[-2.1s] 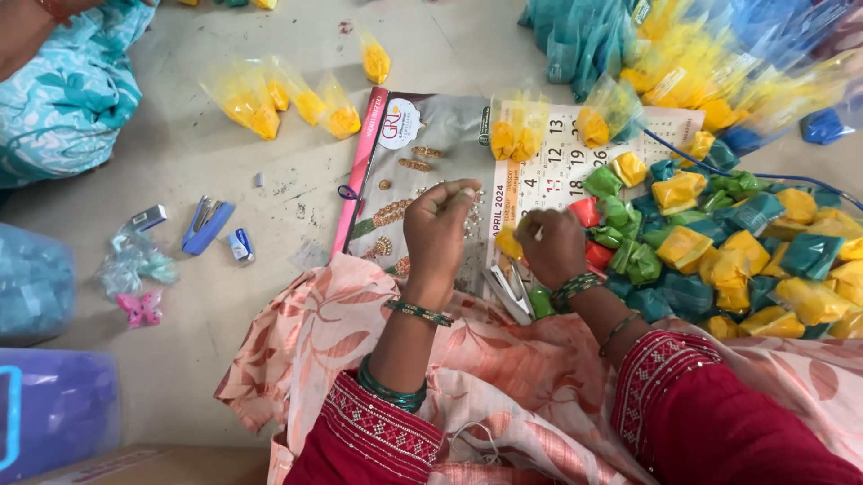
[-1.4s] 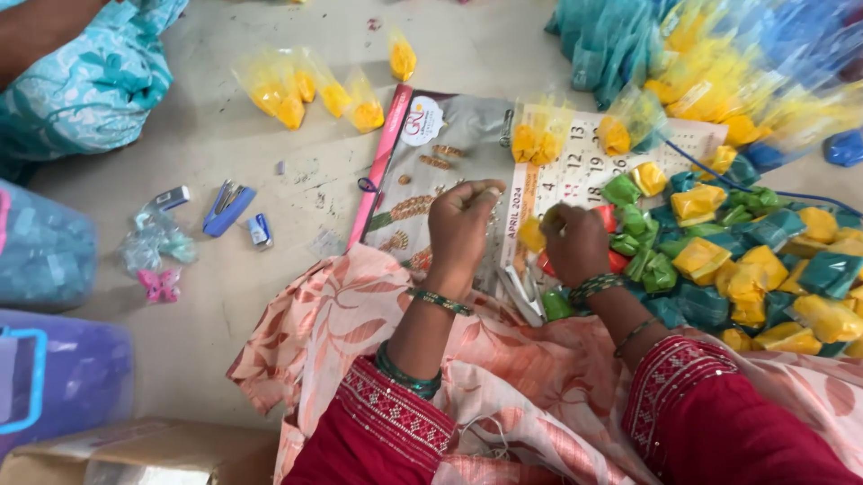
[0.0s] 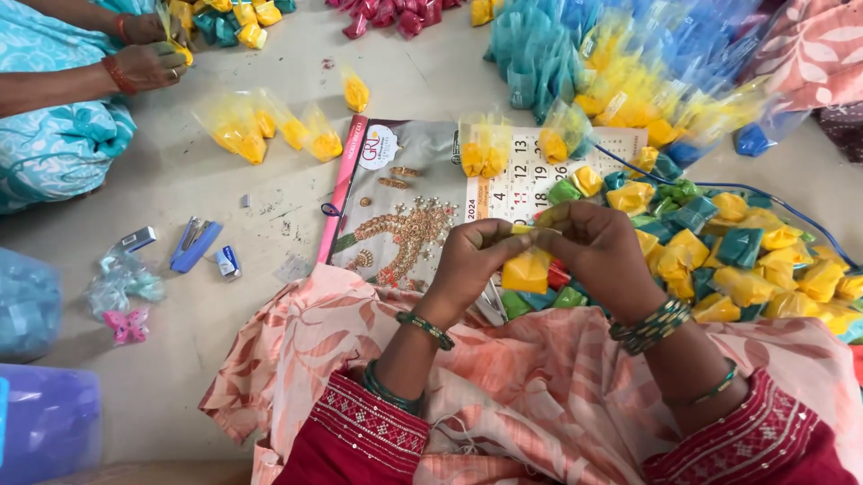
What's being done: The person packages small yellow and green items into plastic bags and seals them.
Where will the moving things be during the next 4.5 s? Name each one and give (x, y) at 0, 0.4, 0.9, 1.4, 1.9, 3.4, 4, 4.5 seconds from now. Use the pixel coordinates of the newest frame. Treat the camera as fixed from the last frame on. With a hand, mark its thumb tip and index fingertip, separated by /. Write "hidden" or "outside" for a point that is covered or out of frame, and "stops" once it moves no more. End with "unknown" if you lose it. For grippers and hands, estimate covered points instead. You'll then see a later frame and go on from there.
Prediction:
small folded yellow powder packet: (526, 268) (518, 258) (515, 256) (524, 252) (521, 254) (521, 245) (504, 225) (460, 209)
silver and white stapler: (491, 306) (491, 306) (491, 306) (491, 306) (491, 306) (491, 306) (484, 294) (479, 285)
left hand: (523, 239)/(528, 238) (502, 229)/(509, 235) (511, 227)/(515, 231) (519, 228)/(518, 230) (507, 225)/(512, 231) (525, 227)/(526, 223) (519, 218)/(518, 210) (458, 189)/(473, 184)
right hand: (541, 239)/(538, 231) (548, 246)/(532, 231) (545, 243)/(536, 222) (539, 228)/(537, 221) (537, 231)/(537, 221) (539, 242)/(544, 224) (529, 232)/(534, 223) (471, 300)/(495, 271)

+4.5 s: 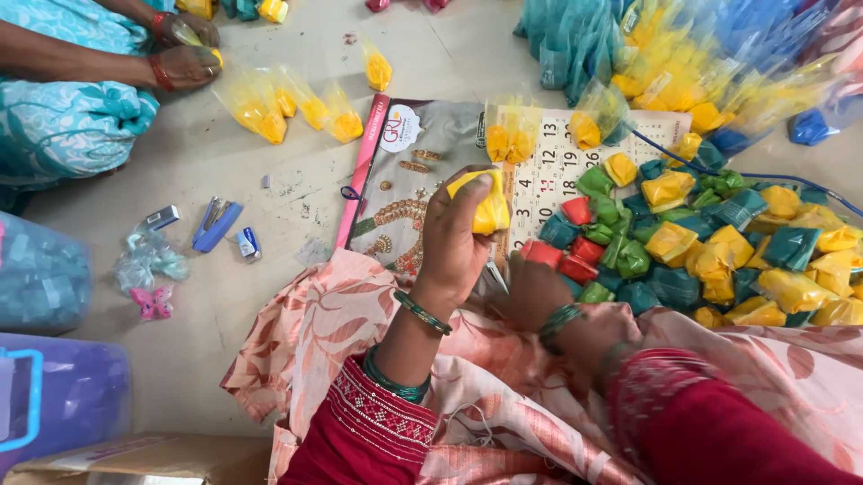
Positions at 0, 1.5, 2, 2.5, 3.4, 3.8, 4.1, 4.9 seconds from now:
small folded yellow powder packet: (481, 202) (524, 229) (534, 221) (532, 225) (475, 211) (733, 226) hidden hidden
silver and white stapler: (500, 279) (560, 265) (582, 259) (560, 260) (503, 302) stops
left hand: (481, 181)/(496, 177) (544, 232)/(552, 228) (555, 249)/(548, 235) (533, 218)/(536, 220) (458, 198)/(468, 204) (504, 200)/(511, 206) (510, 207)/(514, 210) (503, 216)/(503, 216)
right hand: (491, 294)/(517, 266) (545, 288)/(538, 251) (554, 275)/(556, 242) (538, 274)/(544, 246) (489, 234)/(502, 223) (751, 218)/(770, 222) (700, 158)/(712, 152) (610, 135)/(614, 113)

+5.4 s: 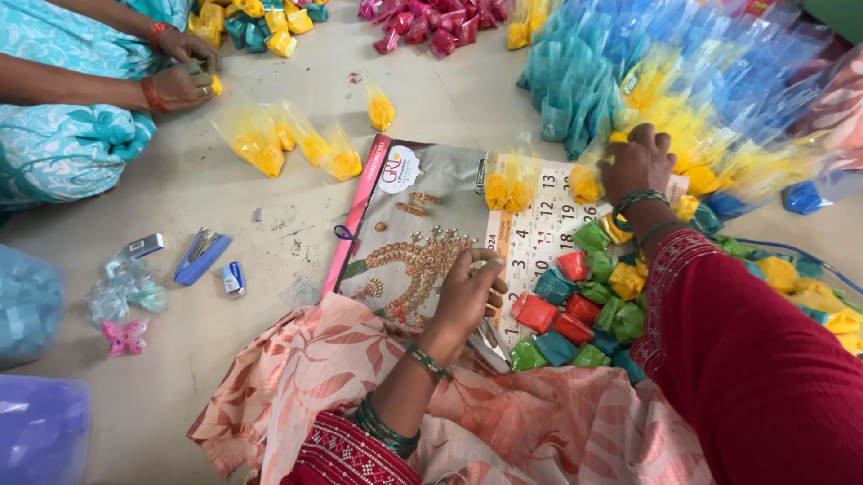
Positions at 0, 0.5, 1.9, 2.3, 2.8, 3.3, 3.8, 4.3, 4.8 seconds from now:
clear plastic bag of yellow powder: (584, 182) (537, 279) (563, 328) (580, 324) (667, 356) (626, 322) (617, 328) (602, 348) (590, 320)
left hand: (498, 264)/(497, 260) (505, 268)/(500, 228) (523, 277)/(530, 288) (514, 269)/(539, 287) (536, 285)/(544, 288) (543, 302)/(566, 280) (538, 301)/(566, 281) (556, 306)/(573, 282) (554, 304)/(565, 280)
right hand: (601, 166)/(605, 154) (572, 198)/(570, 189) (583, 283)/(591, 256) (604, 272)/(607, 255) (629, 253)/(632, 235) (633, 278)/(628, 254) (658, 281)/(666, 255) (631, 283)/(689, 212) (578, 314)/(595, 277)

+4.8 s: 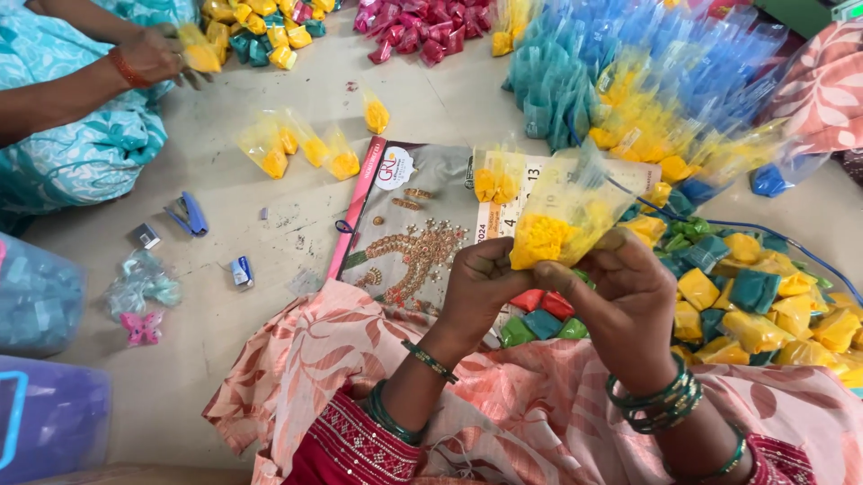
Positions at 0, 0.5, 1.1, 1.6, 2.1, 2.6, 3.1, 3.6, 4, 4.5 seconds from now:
clear plastic bag of yellow powder: (543, 237) (558, 255) (549, 245) (558, 236) (555, 236) (556, 243) (553, 248) (536, 260) (528, 268) (534, 282)
left hand: (535, 273)/(545, 251) (550, 290)/(563, 264) (542, 280)/(552, 261) (539, 273)/(549, 268) (552, 279)/(532, 251) (547, 278)/(532, 247) (534, 268)/(525, 253) (522, 254)/(513, 238) (516, 247)/(512, 237) (521, 251)/(518, 242)
right hand: (553, 272)/(566, 239) (620, 231)/(631, 221) (559, 280)/(571, 262) (566, 281)/(563, 253) (568, 274)/(571, 250) (564, 278)/(564, 255) (549, 287)/(547, 254) (535, 297)/(531, 263) (546, 280)/(549, 255) (551, 261)/(555, 242)

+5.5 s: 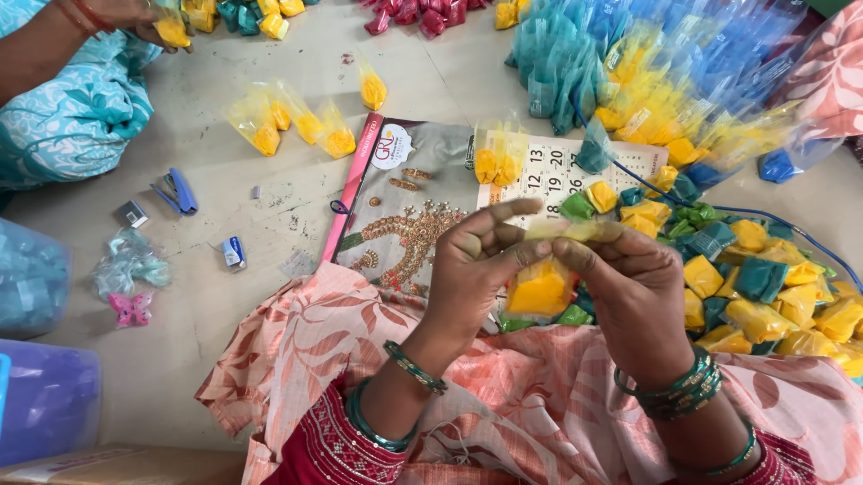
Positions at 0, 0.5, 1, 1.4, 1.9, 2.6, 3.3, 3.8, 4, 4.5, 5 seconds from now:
clear plastic bag of yellow powder: (541, 287) (537, 297) (552, 289) (542, 291) (534, 299) (535, 290) (520, 285) (507, 247) (499, 255) (511, 237) (521, 236)
left hand: (542, 246)/(541, 214) (522, 245)/(536, 248) (546, 248)/(550, 222) (539, 243)/(545, 229) (521, 238)/(538, 234) (538, 241)/(548, 222) (524, 242)/(532, 235) (501, 216)/(501, 188) (472, 214)/(467, 192) (462, 214)/(464, 200) (460, 216)/(465, 206)
right hand: (568, 250)/(561, 233) (592, 245)/(568, 237) (577, 246)/(574, 228) (569, 249)/(564, 234) (575, 250)/(556, 243) (567, 251)/(562, 237) (558, 263)/(549, 244) (526, 224)/(524, 218) (514, 246)/(514, 239) (519, 243)/(525, 237) (530, 237)/(535, 236)

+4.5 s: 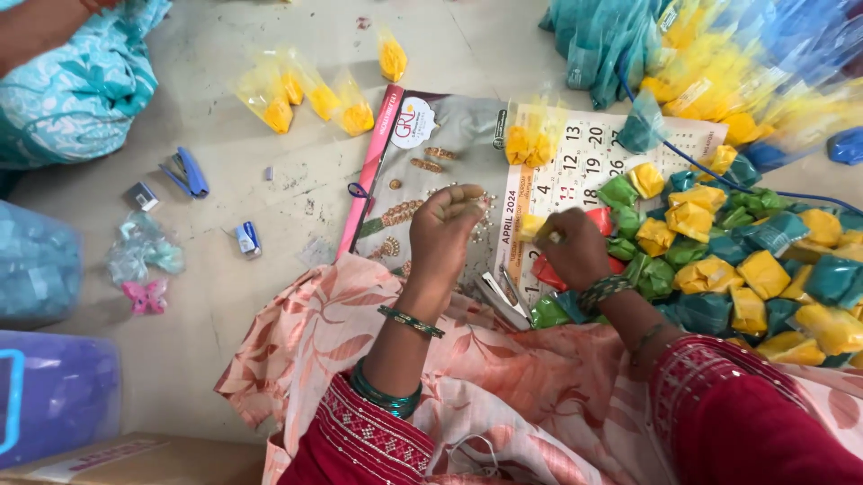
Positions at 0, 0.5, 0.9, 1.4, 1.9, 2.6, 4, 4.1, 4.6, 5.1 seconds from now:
clear plastic bag of yellow powder: (531, 228) (541, 227) (541, 229) (539, 220) (536, 225) (535, 232) (551, 273) (553, 272) (567, 269) (555, 265)
left hand: (482, 206)/(483, 190) (479, 207)/(484, 197) (481, 211)/(486, 200) (484, 209)/(490, 200) (488, 212)/(495, 203) (489, 219)/(495, 209) (549, 233)/(560, 239) (543, 231)/(551, 235) (557, 236)/(562, 238) (555, 234)/(559, 231)
right hand: (540, 234)/(547, 229) (551, 228)/(557, 226) (556, 222)/(559, 224) (552, 225)/(557, 225) (552, 223)/(553, 228) (551, 227)/(553, 228) (585, 243)/(580, 232) (588, 249)/(580, 234) (596, 243)/(584, 226) (583, 243)/(574, 228)

